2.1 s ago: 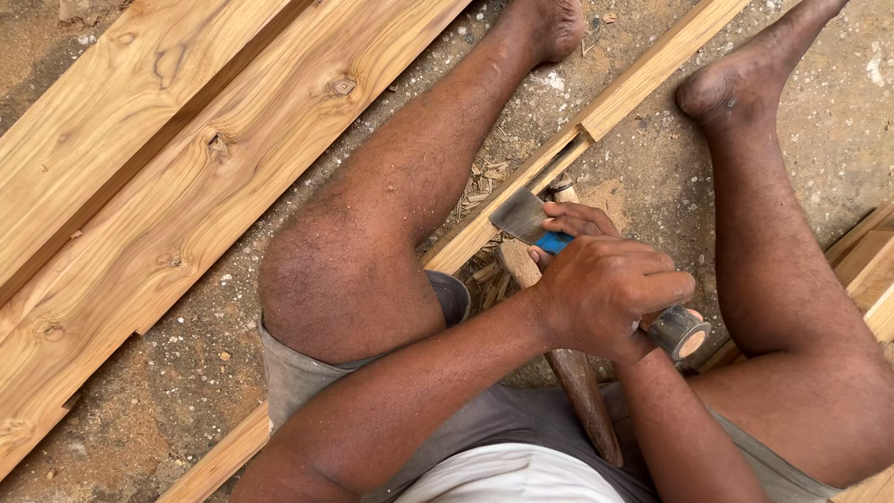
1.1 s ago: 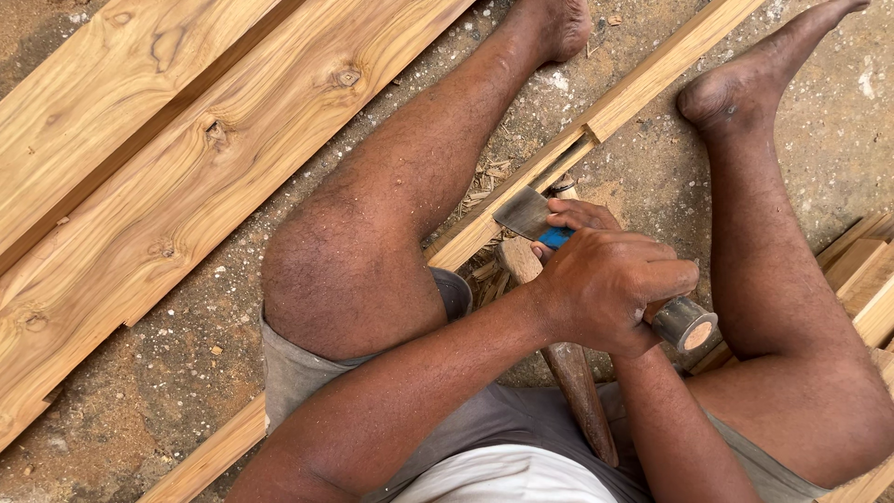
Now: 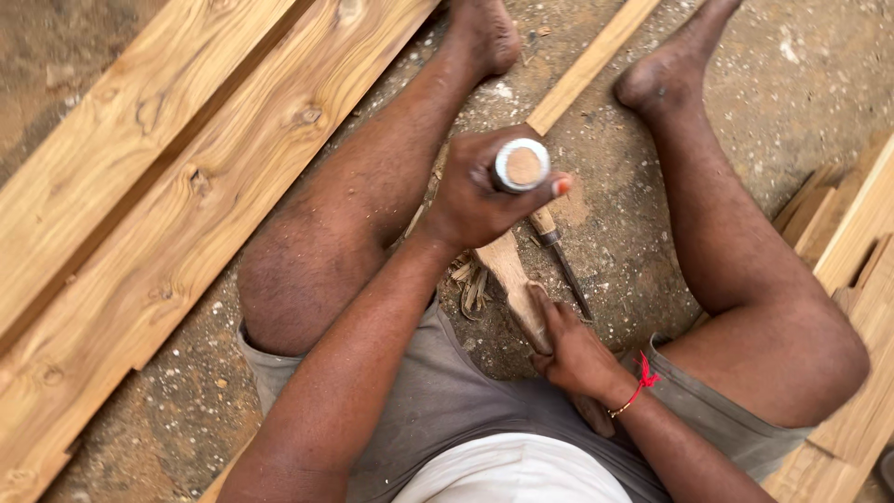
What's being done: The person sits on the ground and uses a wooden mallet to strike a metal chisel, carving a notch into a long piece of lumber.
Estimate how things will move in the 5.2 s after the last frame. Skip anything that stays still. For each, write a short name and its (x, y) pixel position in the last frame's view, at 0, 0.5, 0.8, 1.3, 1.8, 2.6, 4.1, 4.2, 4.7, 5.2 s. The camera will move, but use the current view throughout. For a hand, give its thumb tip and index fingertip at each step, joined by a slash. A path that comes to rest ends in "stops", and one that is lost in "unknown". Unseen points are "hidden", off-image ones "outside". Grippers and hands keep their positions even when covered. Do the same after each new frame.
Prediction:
wide chisel with blue neck: (514, 168) (502, 169) (496, 172) (485, 170) (481, 182) (467, 186) (492, 149) (492, 168) (454, 149) (463, 149)
wooden mallet: (531, 310) (792, 184) (668, 150) (691, 153) (629, 183) (626, 192) (618, 261) (582, 305) (543, 322) (545, 324)
left hand: (569, 180)/(545, 181) (561, 186)/(525, 193) (539, 189)/(512, 187) (530, 189)/(506, 182) (532, 192)/(517, 163) (516, 195)/(505, 171) (523, 158)/(503, 173) (539, 160)/(515, 171) (505, 145)/(483, 156) (511, 141)/(486, 157)
right hand: (535, 361)/(538, 278) (625, 242)/(716, 125) (632, 198)/(649, 92) (612, 194)/(597, 116) (626, 188)/(588, 118) (620, 190)/(574, 120) (595, 312)/(614, 236) (568, 352)/(571, 274) (540, 366)/(542, 284) (540, 366)/(542, 286)

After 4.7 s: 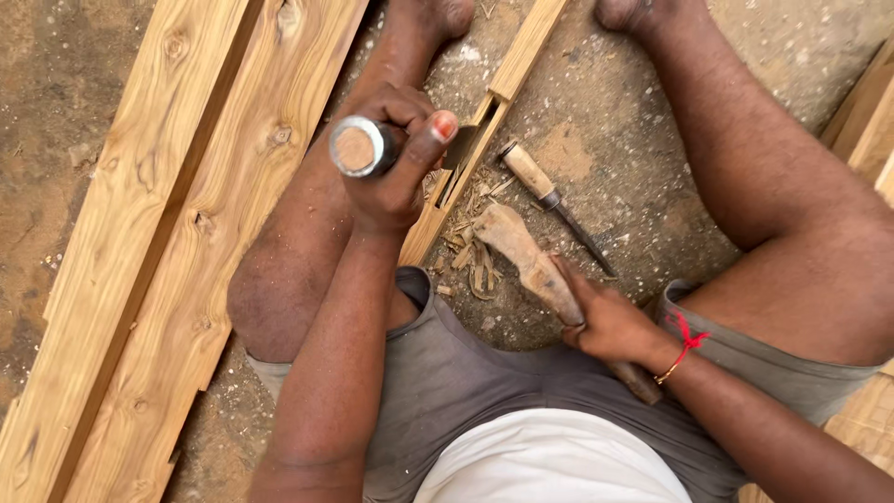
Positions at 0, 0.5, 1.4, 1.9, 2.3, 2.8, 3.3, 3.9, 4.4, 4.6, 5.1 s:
wide chisel with blue neck: (388, 147) (402, 143) (455, 120) (441, 129) (458, 131) (449, 126) (438, 69) (388, 117) (521, 179) (525, 178) (519, 170)
wooden mallet: (555, 291) (556, 292) (592, 109) (530, 111) (536, 133) (542, 123) (628, 153) (570, 302) (589, 315) stops
left hand: (441, 129)/(422, 146) (450, 121)/(431, 144) (515, 116)/(498, 117) (524, 109)/(494, 93) (511, 129)/(467, 95) (496, 122)/(485, 126) (479, 66)/(466, 55) (455, 91)/(442, 105) (610, 207)/(593, 192) (634, 225)/(612, 210) (627, 212)/(604, 189)
right hand: (566, 332)/(557, 247) (566, 333)/(557, 249) (658, 133)/(564, 49) (627, 170)/(540, 75) (617, 171)/(534, 88) (619, 171)/(533, 87) (644, 228)/(655, 92) (579, 345)/(580, 262) (583, 268)/(591, 221) (586, 270)/(591, 237) (583, 268)/(597, 257)

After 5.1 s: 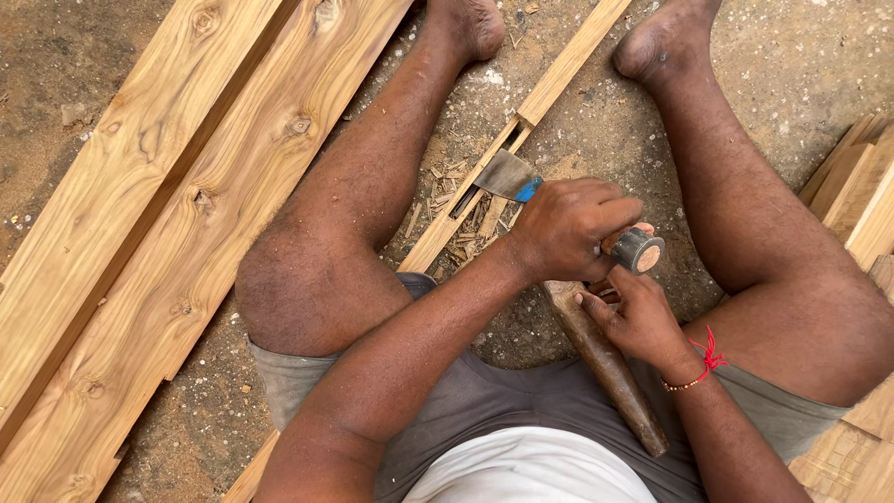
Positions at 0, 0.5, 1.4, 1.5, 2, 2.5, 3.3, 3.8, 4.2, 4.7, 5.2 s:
wide chisel with blue neck: (541, 194) (532, 190) (538, 148) (538, 144) (541, 123) hidden hidden hidden hidden (515, 176) (556, 180)
left hand: (640, 246)/(622, 222) (641, 237)/(618, 213) (583, 161)/(576, 136) (577, 156)/(575, 143) (564, 152)/(553, 132) (563, 146)/(553, 130) (568, 133)/(560, 109) (555, 158)/(551, 126) (492, 178)/(489, 147) (560, 182)/(545, 176) (649, 226)/(645, 208)
right hand: (581, 297)/(595, 287) (595, 280)/(605, 258) (475, 128)/(483, 121) (529, 137)/(539, 125) (562, 158)/(581, 135) (502, 133)/(519, 106) (488, 122)/(495, 123) (459, 140)/(469, 122) outside (624, 183)/outside (595, 46)/outside

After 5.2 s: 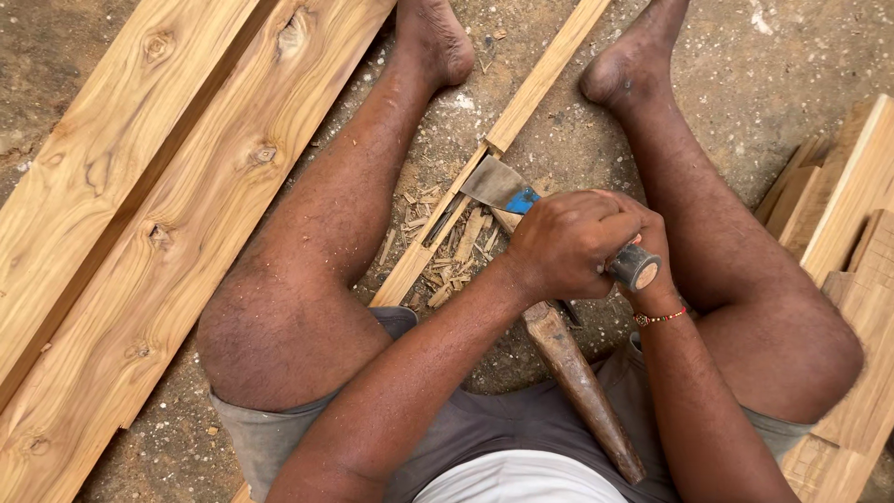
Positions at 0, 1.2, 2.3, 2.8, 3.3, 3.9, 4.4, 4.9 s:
wide chisel with blue neck: (531, 207) (531, 185) hidden hidden (511, 121) (510, 125) (524, 116) (506, 128)
left hand: (624, 253)/(620, 235) (638, 220)/(615, 203) (582, 145)/(576, 113) (571, 135)/(563, 105) (568, 144)/(560, 99) (543, 162)/(544, 136) (562, 139)/(541, 138) (554, 156)/(548, 127)
right hand: (566, 73)/outside (591, 227)/(603, 209) (466, 132)/(478, 115) (497, 161)/(499, 106) (544, 174)/(547, 120) (498, 96)/(508, 72) (548, 124)/(556, 117) (499, 119)/(505, 121)

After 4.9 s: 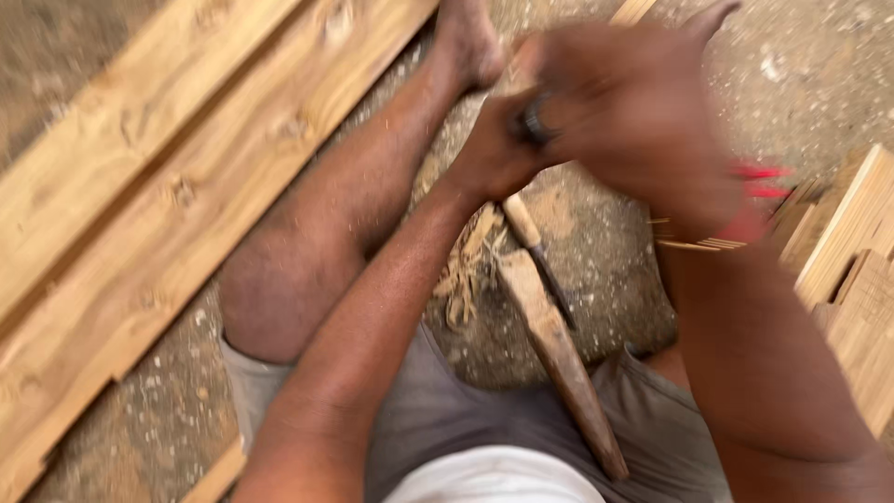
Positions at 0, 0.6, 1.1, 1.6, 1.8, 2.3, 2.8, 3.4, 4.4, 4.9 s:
wide chisel with blue neck: (532, 123) (559, 127) (568, 127) (544, 157) (536, 164) (522, 177) (492, 194) (488, 129) (598, 184) (586, 206)
left hand: (575, 154)/(571, 128) (583, 158)/(570, 136) (584, 160)/(578, 137) (568, 188)/(557, 177) (565, 184)/(564, 163) (532, 206)/(525, 181) (525, 206)/(531, 179) (525, 144)/(511, 132) (559, 165)/(547, 132) (543, 137)/(535, 126)
right hand: (539, 97)/(543, 101) (537, 96)/(536, 103) (524, 99)/(527, 102) (515, 131)/(496, 94) (476, 124)/(484, 111) (517, 159)/(515, 144) (558, 141)/(535, 117) (598, 152)/(578, 138) (617, 221)/(609, 204) (547, 246)/(555, 224)

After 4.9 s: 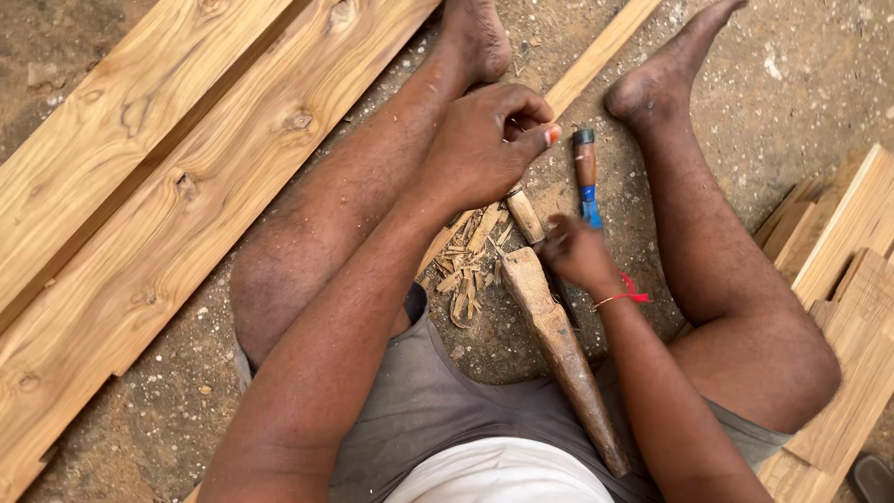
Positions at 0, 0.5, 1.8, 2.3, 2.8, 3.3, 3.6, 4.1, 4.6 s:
narrow chisel with pale wooden handle: (538, 243) (609, 164) (578, 37) (590, 55) (597, 66) (602, 73) outside outside (563, 14)
small wood chip: hidden hidden hidden hidden hidden hidden hidden (455, 224) (577, 241)
left hand: (556, 137)/(548, 125) (629, 159)/(601, 99) (628, 49)/(608, 40) (610, 136)/(603, 108) (640, 69)/(633, 56) (587, 113)/(583, 90) (682, 19)/outside outside (654, 26)/outside
right hand: (550, 245)/(558, 223) (577, 189)/(611, 159) (643, 188)/(646, 182) (515, 60)/(532, 57) unknown

